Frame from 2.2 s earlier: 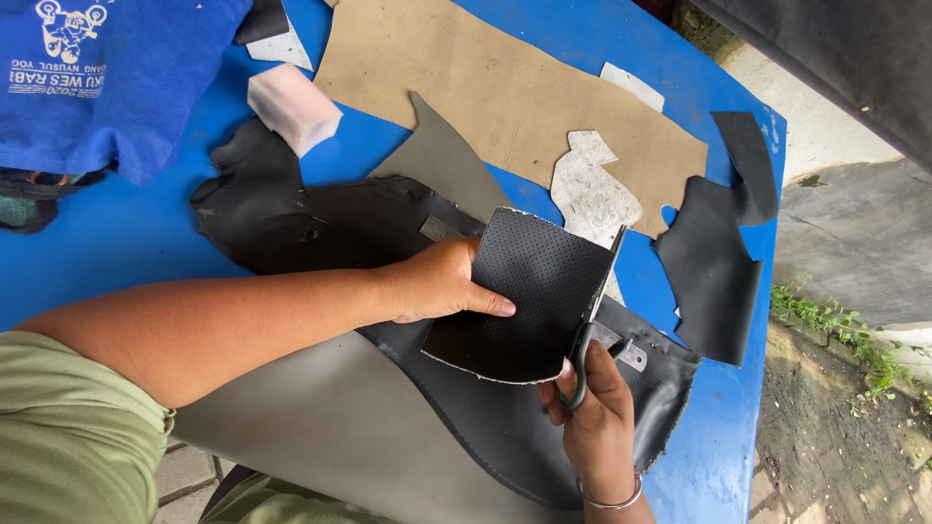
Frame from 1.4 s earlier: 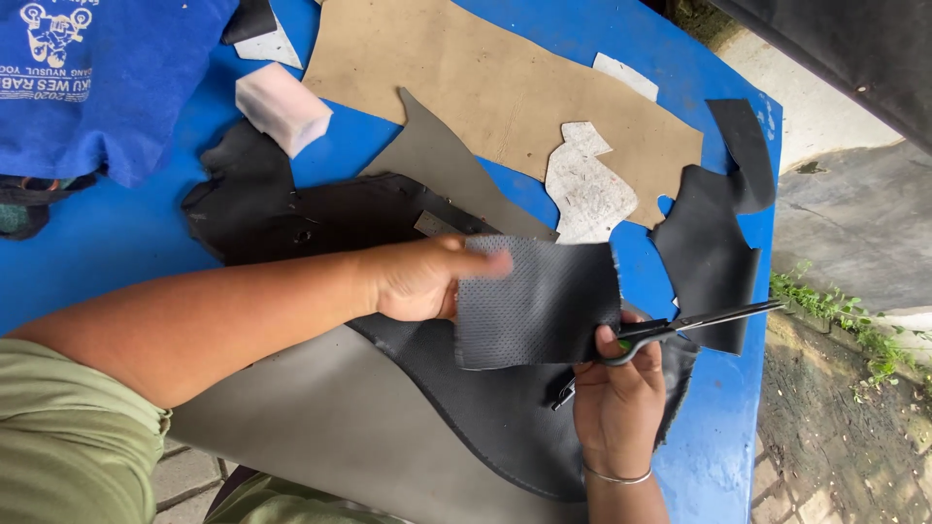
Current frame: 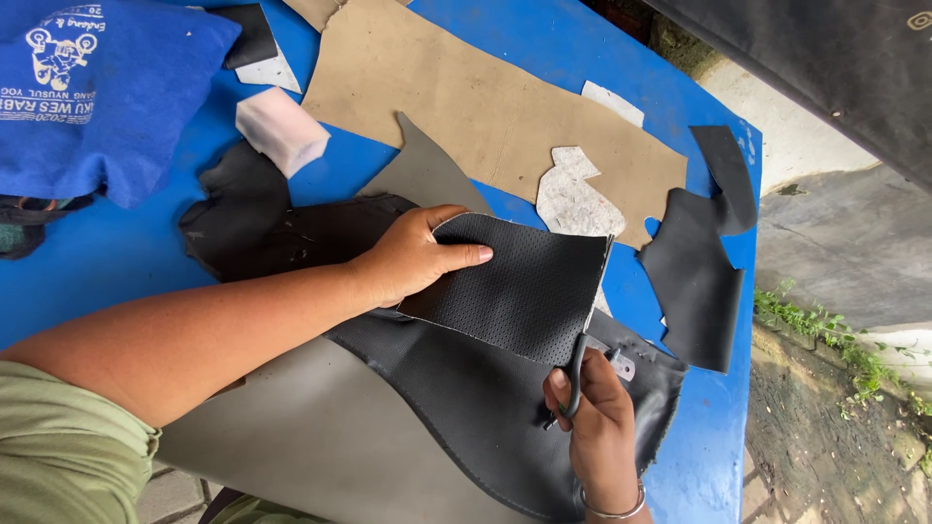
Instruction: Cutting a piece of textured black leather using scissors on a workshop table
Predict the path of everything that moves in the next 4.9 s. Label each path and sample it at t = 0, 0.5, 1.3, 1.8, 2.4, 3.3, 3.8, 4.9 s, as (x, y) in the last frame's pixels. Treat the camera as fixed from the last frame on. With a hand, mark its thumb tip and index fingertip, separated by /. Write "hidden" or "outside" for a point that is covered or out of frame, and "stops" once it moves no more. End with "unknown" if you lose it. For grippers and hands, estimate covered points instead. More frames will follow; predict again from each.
perforated black leather piece: (513, 288) (512, 302) (510, 316) (500, 256) (507, 274) (508, 280) (506, 293) (517, 250)
black-handled scissors: (585, 330) (655, 332) (613, 331) (551, 335) (558, 343) (568, 328) (603, 326) (599, 326)
left hand: (491, 254)/(495, 238) (492, 267)/(500, 247) (502, 328)/(520, 293) (490, 271)/(495, 219) (497, 289)/(506, 237) (497, 298)/(507, 251) (493, 307)/(510, 263) (479, 236)/(487, 211)
right hand: (554, 372)/(564, 388) (609, 364)/(602, 340) (547, 365)/(572, 334) (532, 389)/(517, 378) (530, 382)/(528, 383) (545, 380)/(536, 382) (566, 371)/(556, 340) (562, 369)/(561, 336)

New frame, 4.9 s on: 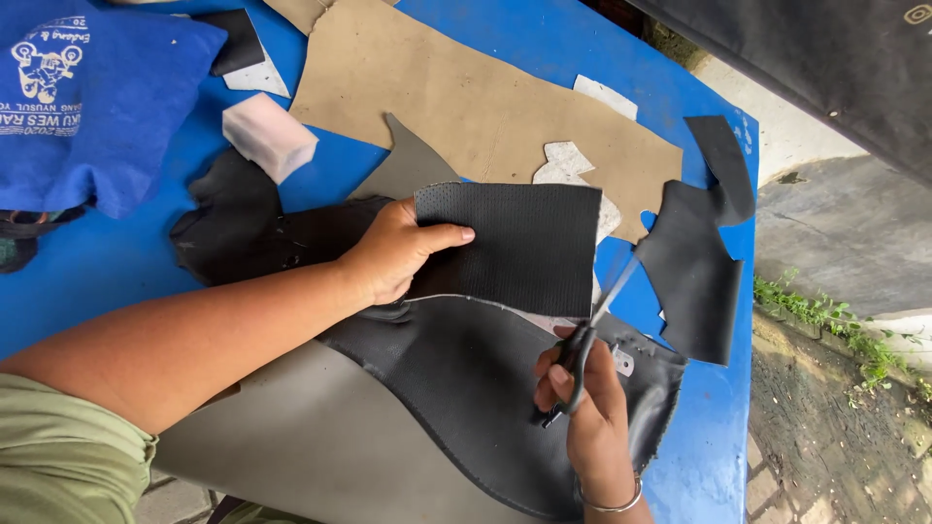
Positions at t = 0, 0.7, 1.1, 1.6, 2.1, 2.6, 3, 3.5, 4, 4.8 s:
perforated black leather piece: (508, 249) (494, 251) (497, 259) (500, 276) (499, 285) (483, 341) (521, 302) (477, 239) (488, 273) (489, 303)
black-handled scissors: (593, 323) (572, 312) (565, 319) (570, 322) (574, 322) (632, 332) (644, 339) (546, 328) stops
left hand: (469, 236)/(477, 210) (461, 230)/(468, 209) (466, 240)/(476, 217) (468, 256)/(479, 234) (468, 264)/(480, 245) (470, 304)/(492, 287) (459, 302)/(526, 296) (458, 247)/(475, 224) (473, 284)/(491, 254) (474, 315)/(495, 278)
right hand: (556, 368)/(555, 334) (550, 360)/(542, 342) (540, 361)/(535, 347) (546, 360)/(548, 376) (548, 363)/(552, 377) (557, 371)/(581, 339) (577, 356)/(601, 339) (533, 379)/(519, 344) (526, 379)/(518, 388) (527, 378)/(524, 383)

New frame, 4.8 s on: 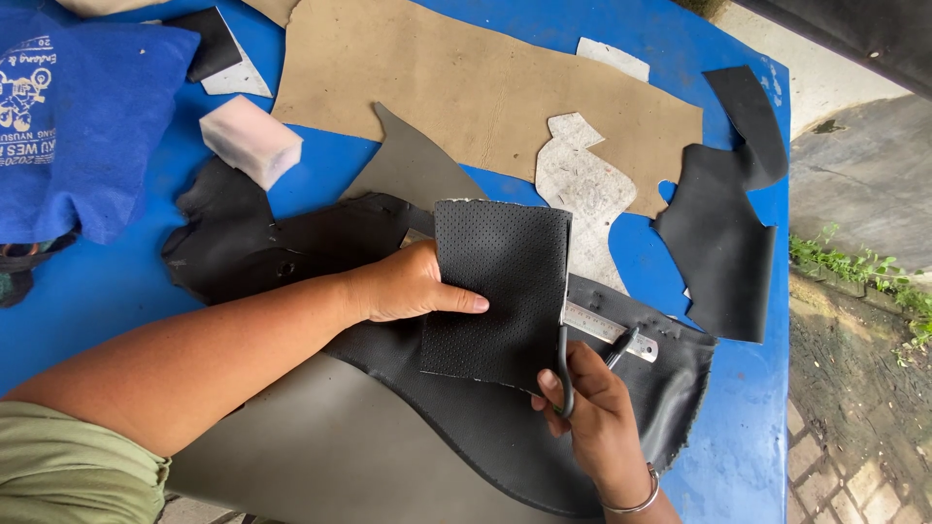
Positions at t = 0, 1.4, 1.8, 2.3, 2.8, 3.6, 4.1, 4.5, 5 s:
perforated black leather piece: (498, 295) (448, 330) (445, 335) (441, 373) (547, 290) (491, 265) (493, 240) (500, 250) (504, 263)
black-handled scissors: (564, 320) (546, 349) (546, 351) (587, 316) (664, 331) (561, 319) (549, 328) (557, 320) (564, 322)
left hand: (482, 309)/(502, 268) (472, 297)/(475, 305) (472, 302)/(460, 310) (480, 349)/(481, 355) (416, 264)/(542, 306) (468, 279)/(491, 248) (471, 255)/(483, 210) (482, 269)/(490, 220) (486, 284)/(496, 236)
right hand: (543, 373)/(540, 377) (544, 401)/(533, 373) (545, 404)/(529, 377) (555, 383)/(545, 335) (589, 355)/(622, 320) (554, 383)/(530, 341) (541, 385)/(520, 355) (535, 376)/(536, 384) (541, 376)/(543, 381)

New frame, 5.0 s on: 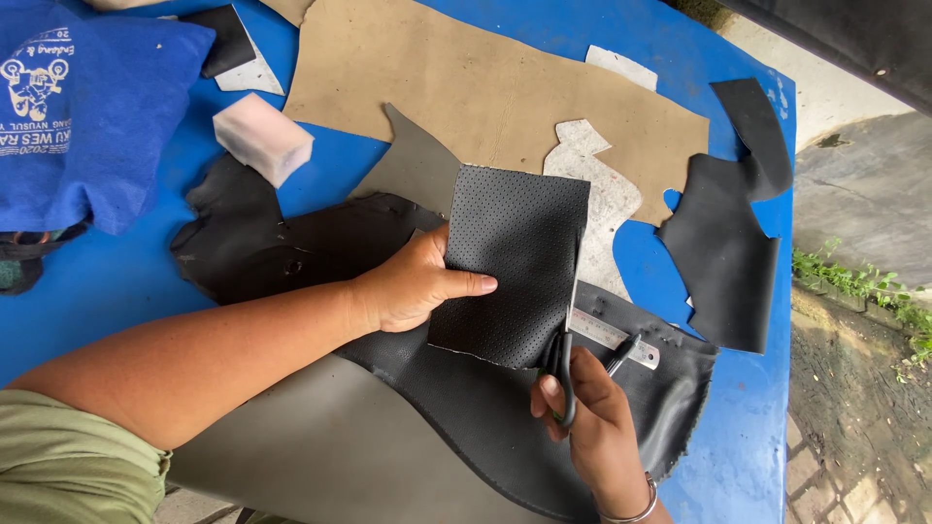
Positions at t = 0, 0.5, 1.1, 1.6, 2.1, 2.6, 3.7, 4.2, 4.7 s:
perforated black leather piece: (510, 266) (516, 293) (520, 317) (462, 315) (456, 328) (457, 329) (507, 270) (505, 272) (510, 287)
black-handled scissors: (568, 326) (578, 324) (594, 323) (581, 343) (556, 343) (559, 345) (603, 320) (570, 341) (574, 330)
left hand: (492, 286)/(503, 240) (496, 308)/(515, 272) (495, 326)/(520, 287) (471, 267)/(494, 261) (477, 279)/(498, 282) (477, 278)/(496, 281) (493, 270)/(511, 231) (487, 270)/(505, 235) (494, 287)/(514, 252)
right hand: (544, 379)/(546, 385) (554, 376)/(547, 371) (567, 374)/(570, 388) (585, 404)/(562, 368) (559, 407)/(540, 378) (557, 407)/(542, 377) (557, 378)/(552, 366) (550, 387)/(546, 393) (552, 384)/(548, 386)

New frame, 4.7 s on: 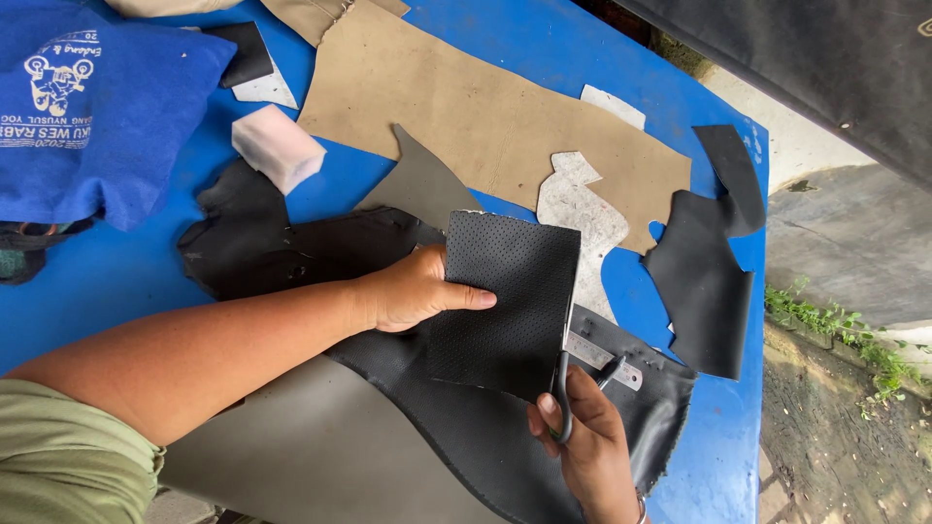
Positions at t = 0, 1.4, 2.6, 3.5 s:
perforated black leather piece: (505, 303) (448, 336) (443, 357) (428, 423)
black-handled scissors: (565, 346) (547, 369) (540, 385) (597, 345)
left hand: (491, 302)/(511, 270) (475, 294)/(480, 299) (479, 330)/(449, 328) (478, 398)/(459, 395)
right hand: (542, 398)/(538, 400) (542, 417)/(528, 383) (528, 422)/(516, 400) (551, 399)/(544, 352)

